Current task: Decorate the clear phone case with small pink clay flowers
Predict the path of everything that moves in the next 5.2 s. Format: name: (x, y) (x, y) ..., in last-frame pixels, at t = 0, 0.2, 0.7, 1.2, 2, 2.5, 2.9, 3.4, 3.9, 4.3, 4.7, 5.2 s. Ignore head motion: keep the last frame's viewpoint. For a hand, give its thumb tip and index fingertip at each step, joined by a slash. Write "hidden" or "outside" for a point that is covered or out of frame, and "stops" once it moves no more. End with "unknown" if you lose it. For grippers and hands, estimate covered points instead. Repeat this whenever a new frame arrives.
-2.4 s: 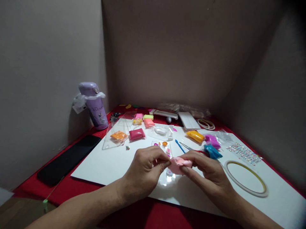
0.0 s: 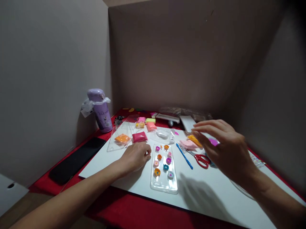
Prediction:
left hand: (148, 156)/(149, 157) (154, 149)/(152, 150) (170, 147)/(166, 146) (164, 144)/(165, 148) (169, 154)/(168, 153) (170, 155)/(165, 155) (167, 148)/(161, 159) (170, 154)/(161, 158) (169, 154)/(170, 154) (167, 151)/(168, 155) (166, 148)/(167, 150) (165, 146)/(159, 152)
right hand: (195, 131)/(192, 132) (188, 146)/(185, 147) (180, 158)/(177, 158) (181, 163)/(176, 162) (180, 167)/(175, 167) (180, 168)/(174, 167) (179, 167)/(175, 167) (179, 167)/(174, 167) (180, 168)/(173, 168) stops

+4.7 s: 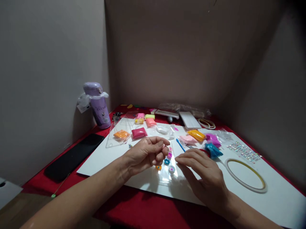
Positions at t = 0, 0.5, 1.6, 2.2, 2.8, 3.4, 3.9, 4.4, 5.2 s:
small piece of pink clay: (165, 146) (163, 146) (169, 153) (174, 158) (188, 155) (173, 153) (173, 155) (174, 157) (180, 164)
left hand: (168, 142)/(169, 145) (167, 140)/(161, 147) (173, 150)/(180, 154) (180, 157)/(186, 159) (182, 163)/(191, 159) (174, 151)/(177, 149) (175, 153)/(177, 155) (177, 155)/(179, 159) (186, 164)/(191, 162)
right hand: (182, 164)/(176, 163) (181, 164)/(176, 163) (184, 159)/(178, 156) (184, 159)/(180, 161) (189, 151)/(187, 155) (185, 155)/(179, 152) (182, 156)/(181, 164) (181, 158)/(176, 157) (185, 160)/(183, 166)

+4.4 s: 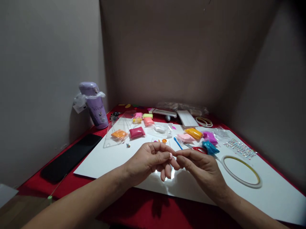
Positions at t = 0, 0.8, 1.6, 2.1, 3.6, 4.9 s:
small piece of pink clay: (171, 155) (176, 162) (175, 157) (177, 165) (175, 161) (180, 171)
left hand: (173, 153)/(175, 157) (181, 162)/(187, 159) (175, 154)/(177, 155) (180, 164)/(177, 163) (176, 160)/(177, 158) (182, 170)/(179, 168)
right hand: (177, 156)/(172, 156) (182, 157)/(179, 164) (178, 156)/(176, 159) (177, 167)/(177, 165) (175, 162)/(176, 167) (175, 166)/(175, 167)

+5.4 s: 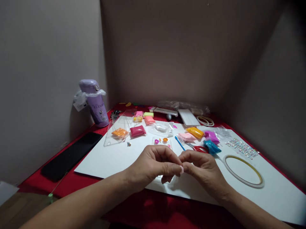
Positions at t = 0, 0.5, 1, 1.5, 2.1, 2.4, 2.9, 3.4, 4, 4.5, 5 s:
small piece of pink clay: (182, 170) (182, 169) (184, 172) (182, 167) (178, 160) (178, 163) (178, 162) (179, 167) (174, 158) (174, 158) (174, 155)
left hand: (188, 169)/(180, 167) (189, 168)/(180, 167) (187, 171)/(181, 169) (187, 164)/(183, 166) (182, 160)/(177, 162) (180, 161)/(180, 162) (179, 161)/(181, 161) (180, 166)/(178, 165) (177, 156)/(177, 157) stops
right hand: (176, 164)/(176, 165) (176, 165)/(178, 168) (184, 174)/(179, 170) (177, 165)/(179, 168) (180, 158)/(179, 169) (180, 156)/(181, 169) (179, 157)/(179, 168) (177, 162)/(179, 171) (181, 156)/(180, 167) (180, 159)/(181, 173) (180, 158)/(181, 172)

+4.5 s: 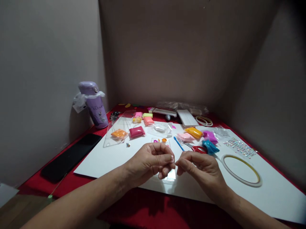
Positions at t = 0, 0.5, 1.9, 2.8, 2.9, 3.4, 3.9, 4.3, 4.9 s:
small piece of pink clay: (172, 158) (171, 155) hidden hidden (168, 148) (169, 153) (170, 152) hidden hidden
left hand: (176, 157)/(173, 158) (176, 155)/(175, 156) (175, 157)/(172, 155) (173, 150)/(169, 159) (172, 149)/(169, 159) (174, 150)/(175, 153) (175, 151)/(176, 150) (169, 143)/(162, 153) (164, 136)/(161, 145)

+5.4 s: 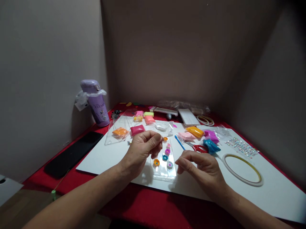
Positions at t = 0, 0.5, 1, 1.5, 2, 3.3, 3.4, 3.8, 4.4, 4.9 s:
left hand: (164, 133)/(161, 145) (169, 141)/(164, 142) (168, 140)/(162, 141) (166, 137)/(162, 142) (165, 134)/(160, 146) (171, 145)/(165, 142) (170, 142)/(163, 144) (170, 143)/(165, 143) (167, 139)/(164, 145) (169, 142)/(166, 144)

